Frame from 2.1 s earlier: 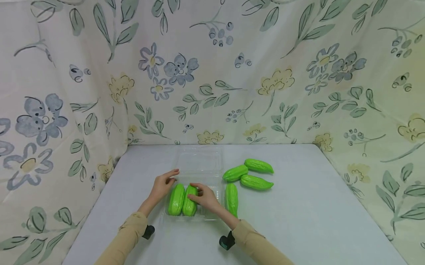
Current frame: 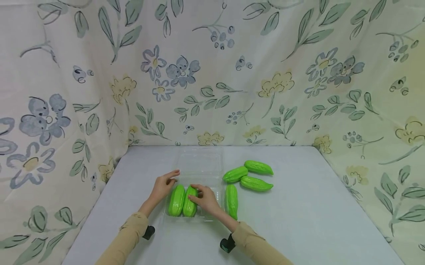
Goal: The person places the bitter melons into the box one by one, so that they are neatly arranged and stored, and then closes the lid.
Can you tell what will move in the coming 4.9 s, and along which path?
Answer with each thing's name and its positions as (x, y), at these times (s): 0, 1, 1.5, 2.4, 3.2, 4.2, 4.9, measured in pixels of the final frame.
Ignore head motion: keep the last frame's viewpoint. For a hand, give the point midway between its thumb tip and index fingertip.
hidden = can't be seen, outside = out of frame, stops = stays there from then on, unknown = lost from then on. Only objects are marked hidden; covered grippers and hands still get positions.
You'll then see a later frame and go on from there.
right hand: (188, 193) (189, 192) (191, 193) (196, 195) (203, 193) (217, 188) (231, 183)

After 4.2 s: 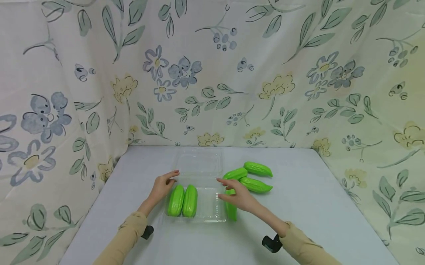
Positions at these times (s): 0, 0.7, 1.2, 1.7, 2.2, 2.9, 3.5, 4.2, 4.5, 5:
right hand: (217, 189) (231, 184) (234, 185) (232, 188) (229, 191) stops

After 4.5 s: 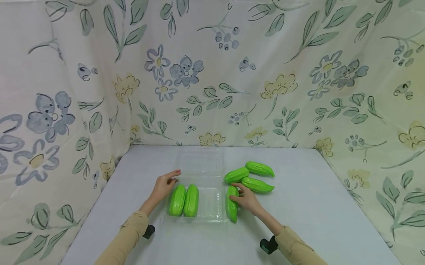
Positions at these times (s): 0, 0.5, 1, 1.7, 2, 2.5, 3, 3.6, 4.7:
green bitter melon: (232, 203) (232, 203) (232, 203) (238, 202) (242, 199) (243, 195) (245, 191) (244, 189) (234, 192)
right hand: (230, 192) (230, 192) (231, 193) (237, 190) (240, 187) (244, 183) (246, 178) (247, 177) (236, 179)

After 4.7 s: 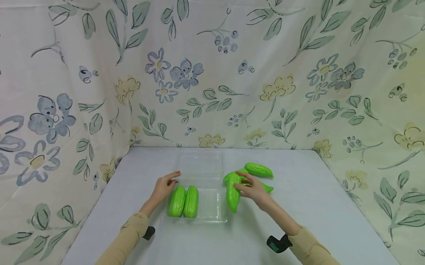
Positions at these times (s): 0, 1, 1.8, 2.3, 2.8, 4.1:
green bitter melon: (233, 192) (223, 189) (214, 191) (210, 192) (208, 194) (206, 198)
right hand: (235, 180) (225, 177) (216, 178) (212, 180) (211, 183) (206, 188)

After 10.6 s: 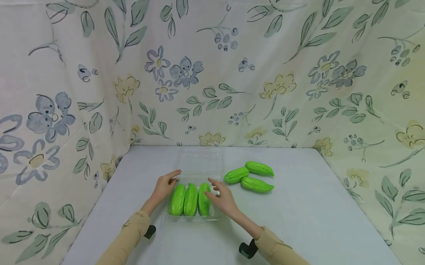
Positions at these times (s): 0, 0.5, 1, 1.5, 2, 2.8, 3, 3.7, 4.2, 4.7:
right hand: (206, 186) (215, 180) (228, 179) (244, 182) (263, 178) (268, 183) (265, 184) stops

